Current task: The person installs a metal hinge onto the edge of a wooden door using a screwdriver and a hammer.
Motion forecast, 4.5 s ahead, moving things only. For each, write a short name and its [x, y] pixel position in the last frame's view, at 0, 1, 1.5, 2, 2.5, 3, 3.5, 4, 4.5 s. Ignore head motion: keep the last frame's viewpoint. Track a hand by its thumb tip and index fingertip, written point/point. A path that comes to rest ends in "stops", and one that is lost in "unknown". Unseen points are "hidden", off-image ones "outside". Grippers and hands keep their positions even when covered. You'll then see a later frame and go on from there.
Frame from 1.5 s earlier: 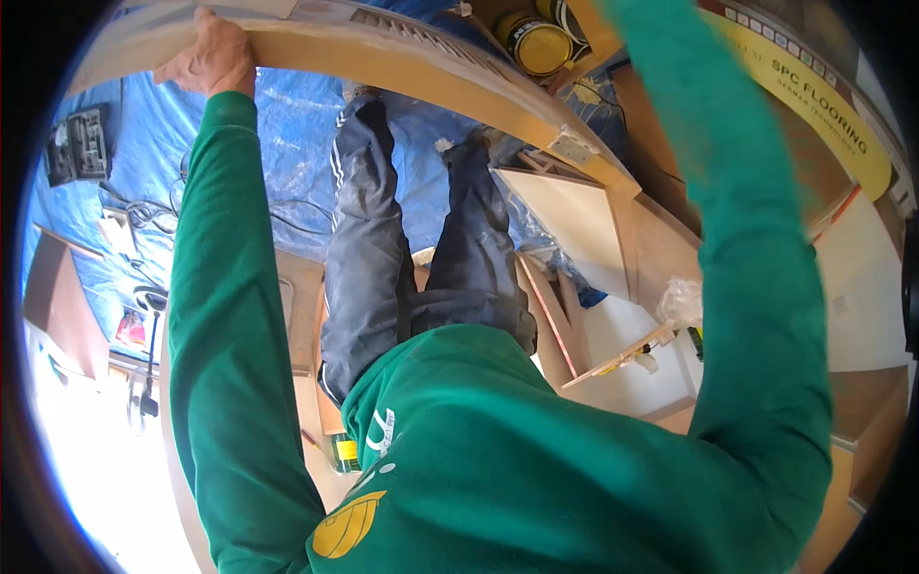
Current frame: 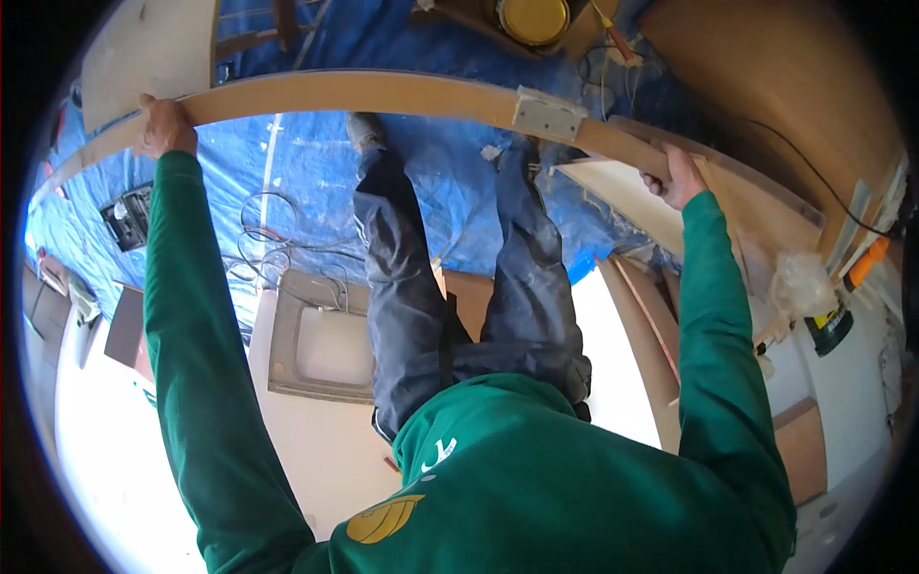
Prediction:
wooden door with louvered vent: [330, 90] [327, 90] [326, 96] [309, 104] [313, 99] [313, 96] [316, 92] [315, 95] [344, 88]
metal butt hinge: [549, 115] [555, 110] [553, 99] [562, 93] [562, 93] [542, 104] stops
left hand: [172, 104]/[164, 91] [170, 115]/[168, 104] [165, 109]/[158, 110] [155, 117]/[153, 117] [164, 115]/[152, 114] [163, 109]/[159, 109] [164, 105]/[161, 106] [164, 120]/[154, 113] [164, 119]/[159, 114]
right hand: [657, 145]/[646, 151] [592, 115]/[588, 115] [573, 80]/[581, 77] [683, 534]/[706, 522] [619, 76]/[618, 64] [512, 73]/[522, 67] [550, 58]/[538, 57] [637, 84]/[633, 108] [585, 135]/[610, 111]

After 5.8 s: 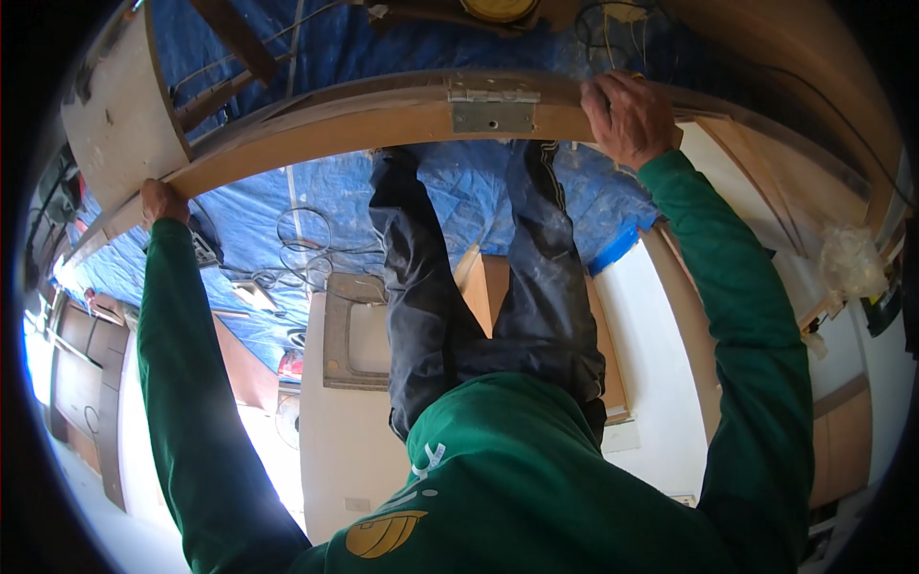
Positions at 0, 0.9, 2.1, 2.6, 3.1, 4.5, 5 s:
wooden door with louvered vent: [302, 133] [276, 147] [266, 141] [290, 139] [296, 131] [213, 141] [181, 188]
metal butt hinge: [492, 109] [495, 109] [521, 107] [504, 105] [506, 99] [547, 85] hidden
left hand: [175, 187]/[166, 182] [168, 188]/[166, 183] [167, 168]/[172, 170] [160, 178]/[164, 180] [177, 169]/[170, 174] [157, 166]/[169, 191] [153, 165]/[175, 189]
right hand: [579, 97]/[592, 88] [575, 107]/[589, 91] [588, 105]/[602, 91] [573, 100]/[592, 95] [558, 122]/[592, 83] [602, 79]/[620, 84] [305, 152]/[275, 104]

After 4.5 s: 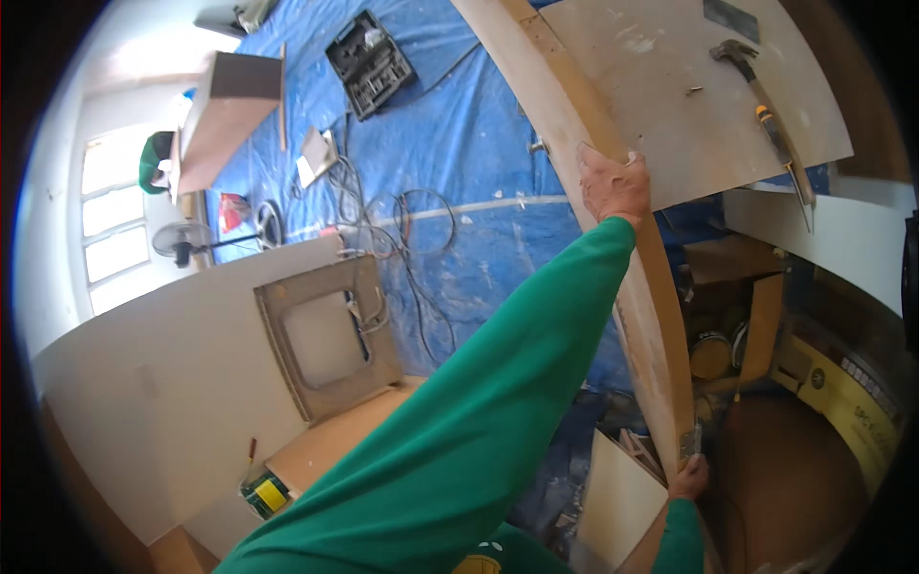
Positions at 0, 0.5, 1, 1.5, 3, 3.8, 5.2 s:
wooden door with louvered vent: [615, 194] [574, 155] [596, 177] [598, 172] [568, 124] [604, 169] [620, 225]
left hand: [634, 154]/[580, 143] [641, 154]/[579, 151] [656, 286]/[638, 233] [656, 248]/[632, 189] [588, 89]/[550, 92] [607, 117]/[554, 98] [582, 121]/[580, 109]
right hand: [695, 455]/[690, 459] [654, 344]/[692, 321] [661, 317]/[690, 302] [665, 317]/[699, 307] [662, 329]/[695, 319] [640, 311]/[675, 310] [639, 296]/[670, 299]

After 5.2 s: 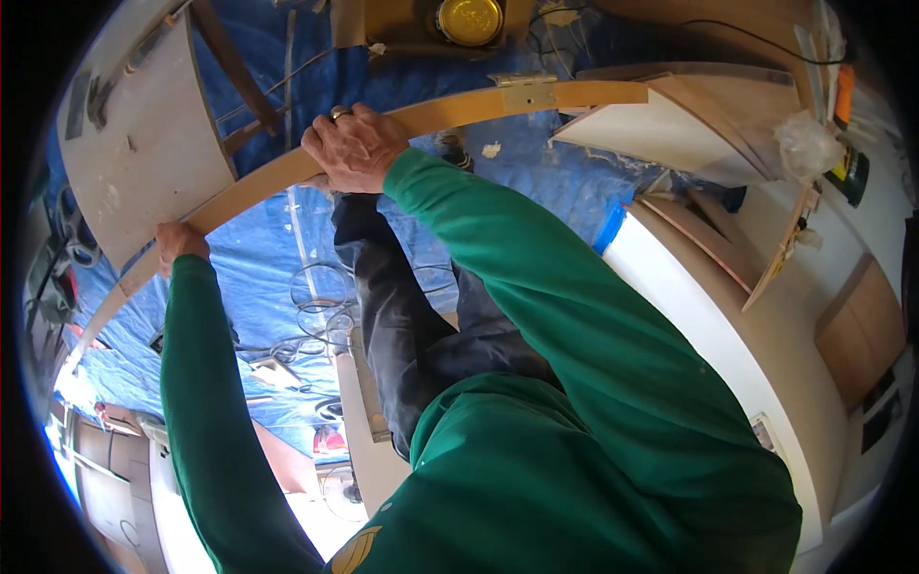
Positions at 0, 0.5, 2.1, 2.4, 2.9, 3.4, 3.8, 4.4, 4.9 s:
wooden door with louvered vent: [258, 187] [258, 184] [231, 244] [261, 233] [290, 217] [303, 219] [294, 228] [297, 200] [300, 203]
metal butt hinge: [527, 93] [528, 93] hidden hidden hidden [542, 168] [538, 193] [528, 163] [533, 158]
left hand: [185, 225]/[179, 221] [184, 225]/[178, 219] [214, 274]/[225, 298] [207, 278]/[216, 293] [205, 271]/[219, 289] [201, 284]/[201, 282] [193, 286]/[196, 279] [186, 285]/[195, 279] [182, 278]/[193, 271]
right hand: [308, 184]/[320, 134] [309, 182]/[323, 133] [394, 228]/[365, 196] [381, 236]/[357, 202] [463, 172]/[476, 150] [550, 197]/[540, 178] [569, 181]/[579, 149] [557, 173]/[544, 143] [563, 159]/[546, 138]

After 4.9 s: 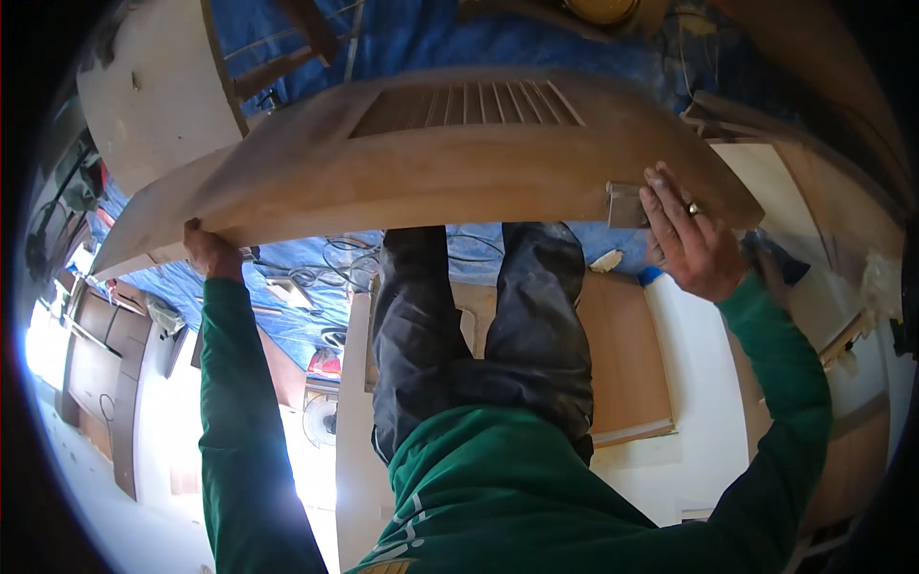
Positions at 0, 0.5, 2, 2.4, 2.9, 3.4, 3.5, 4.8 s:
wooden door with louvered vent: [316, 179] [319, 167] [277, 158] [192, 184] [147, 223] [144, 236] [148, 239] [189, 274]
metal butt hinge: [627, 205] [614, 157] [616, 93] [679, 119] [660, 126] [605, 149] [601, 150] [670, 109]
left hand: [188, 221]/[204, 210] [181, 208]/[193, 193] [191, 175]/[183, 174] [176, 169]/[186, 199] [179, 165]/[196, 194] [182, 162]/[199, 190] [181, 161]/[199, 188] [433, 324]/[431, 289]
right hand: [663, 220]/[654, 187] [657, 131]/[654, 119] [674, 138]/[692, 114] [702, 107]/[710, 97] unknown

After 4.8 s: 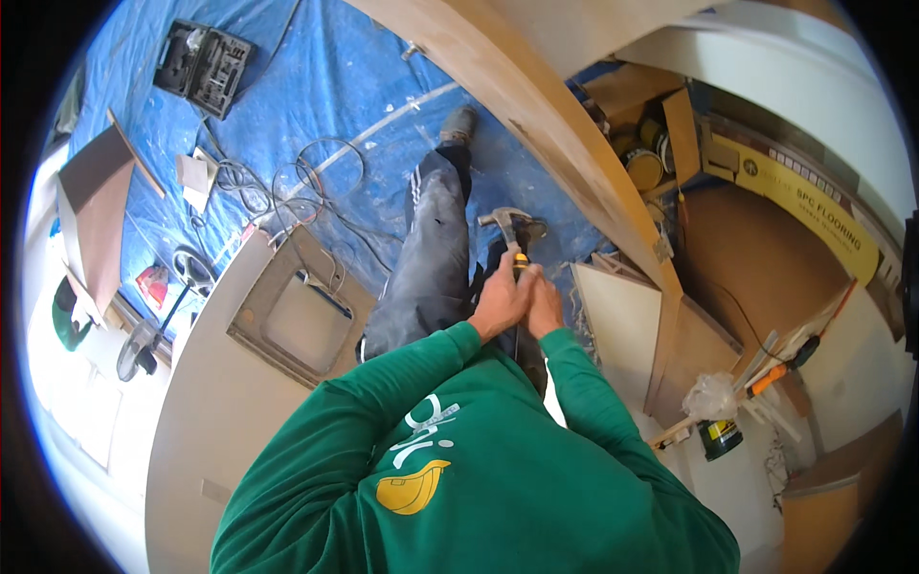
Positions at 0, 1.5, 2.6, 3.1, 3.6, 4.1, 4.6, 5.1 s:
claw hammer with wooden handle: [513, 244] [547, 212] [538, 141] [542, 283] [571, 391] [576, 396] [630, 333] [654, 339]
screwdriver with orange and black handle: [520, 270] [457, 346] [478, 361] [469, 367] [478, 381] [635, 321] [705, 274] [696, 281]
left hand: [534, 272]/[517, 254] [459, 362]/[451, 344] [480, 384]/[477, 360] [470, 388]/[465, 359] [479, 397]/[479, 372] [645, 342]/[636, 322] [744, 308]/[739, 289] [727, 329]/[720, 316]
right hand: [512, 289]/[530, 277] [573, 218]/[574, 212] [566, 144]/[565, 136] [543, 300]/[559, 288] [555, 415]/[557, 411] [565, 416]/[563, 397] [606, 337]/[606, 345] [631, 319]/[623, 321]

